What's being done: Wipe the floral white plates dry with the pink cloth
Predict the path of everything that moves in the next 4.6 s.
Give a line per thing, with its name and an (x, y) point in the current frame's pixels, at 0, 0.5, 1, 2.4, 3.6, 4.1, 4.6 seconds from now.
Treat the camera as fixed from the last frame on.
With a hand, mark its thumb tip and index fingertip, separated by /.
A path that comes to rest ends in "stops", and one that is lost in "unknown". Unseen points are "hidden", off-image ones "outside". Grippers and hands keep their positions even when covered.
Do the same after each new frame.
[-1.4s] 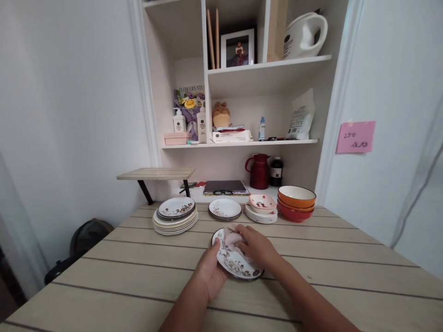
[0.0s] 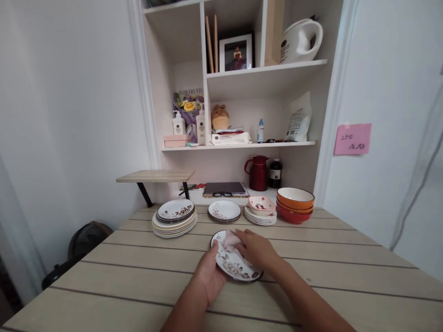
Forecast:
pink cloth: (233, 242) (226, 251) (236, 256) (235, 246) (227, 246) (233, 254) (232, 244)
right hand: (240, 248)/(234, 237) (232, 255)/(223, 243) (242, 261)/(233, 252) (243, 250)/(239, 241) (234, 249)/(227, 237) (241, 258)/(232, 248) (240, 251)/(235, 240)

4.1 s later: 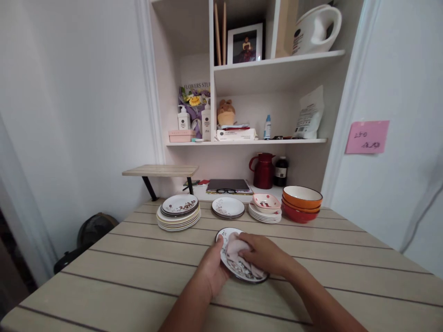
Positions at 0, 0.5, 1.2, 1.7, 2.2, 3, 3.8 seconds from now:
pink cloth: (237, 249) (236, 240) (234, 237) (230, 246) (238, 246) (241, 259) (240, 259)
right hand: (244, 254)/(235, 243) (244, 246)/(238, 236) (241, 244)/(237, 234) (237, 249)/(230, 237) (244, 252)/(239, 245) (247, 262)/(238, 252) (246, 265)/(236, 256)

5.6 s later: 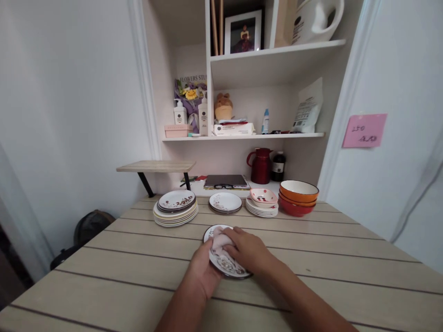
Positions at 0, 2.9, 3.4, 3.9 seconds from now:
pink cloth: (221, 243) (225, 252) (233, 249) (226, 234)
right hand: (229, 246)/(222, 233) (232, 257)/(223, 244) (241, 253)/(232, 241) (232, 240)/(227, 229)

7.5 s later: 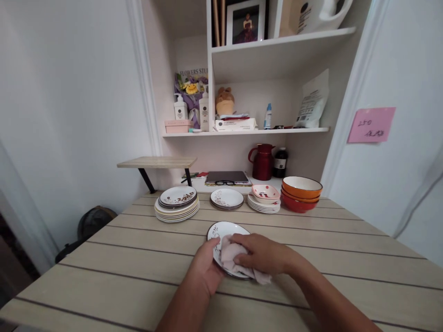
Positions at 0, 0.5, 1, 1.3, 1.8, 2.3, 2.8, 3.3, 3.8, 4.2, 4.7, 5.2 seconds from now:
white floral plate: hidden (230, 247) (230, 248) (230, 248) (230, 248) (230, 243) (230, 239) (234, 235) (235, 234) (239, 236) stops
pink cloth: (235, 255) (226, 245) (230, 249) (227, 242) (227, 245) (232, 248) (233, 239) (234, 229) (229, 223) (236, 234) (241, 238) (241, 227)
right hand: (238, 261)/(227, 247) (229, 249)/(222, 235) (232, 254)/(225, 243) (231, 246)/(227, 233) (231, 249)/(225, 237) (235, 253)/(230, 242) (235, 241)/(233, 231) (238, 234)/(238, 221) (236, 229)/(225, 219) (242, 236)/(231, 223) (249, 245)/(238, 234) (247, 232)/(242, 221)

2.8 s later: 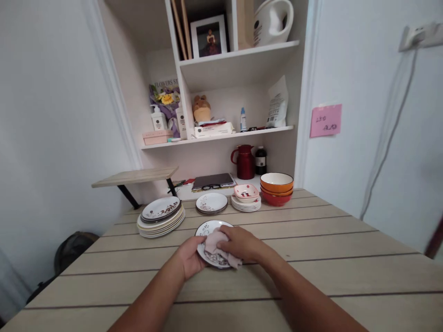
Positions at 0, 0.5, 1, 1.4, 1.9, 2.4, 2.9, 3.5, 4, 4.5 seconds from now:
pink cloth: (217, 244) (218, 234) (213, 228) (220, 239) (226, 242) (225, 231) (214, 231) (209, 245) (229, 238) (217, 238)
left hand: (213, 239)/(219, 236) (211, 230)/(219, 229) (210, 228)/(217, 228) (213, 232)/(218, 229) (210, 229)/(220, 228) stops
right hand: (219, 247)/(218, 236) (222, 239)/(222, 226) (220, 234)/(210, 225) (226, 240)/(215, 229) (233, 248)/(223, 238) (231, 235)/(226, 225) (220, 236)/(215, 225) (213, 245)/(210, 231) (230, 237)/(231, 230) (220, 239)/(219, 230)

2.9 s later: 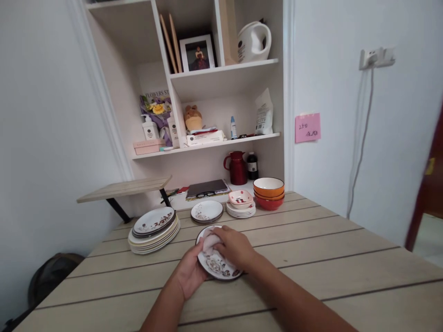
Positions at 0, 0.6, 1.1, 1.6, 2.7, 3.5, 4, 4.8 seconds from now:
pink cloth: (211, 243) (207, 258) (226, 249) (215, 249) (209, 262) (215, 250) (212, 257) (213, 250)
right hand: (218, 247)/(211, 235) (211, 257)/(207, 242) (228, 248)/(228, 240) (217, 251)/(216, 241) (213, 266)/(209, 250) (219, 256)/(217, 241) (217, 263)/(212, 249) (215, 253)/(213, 239)

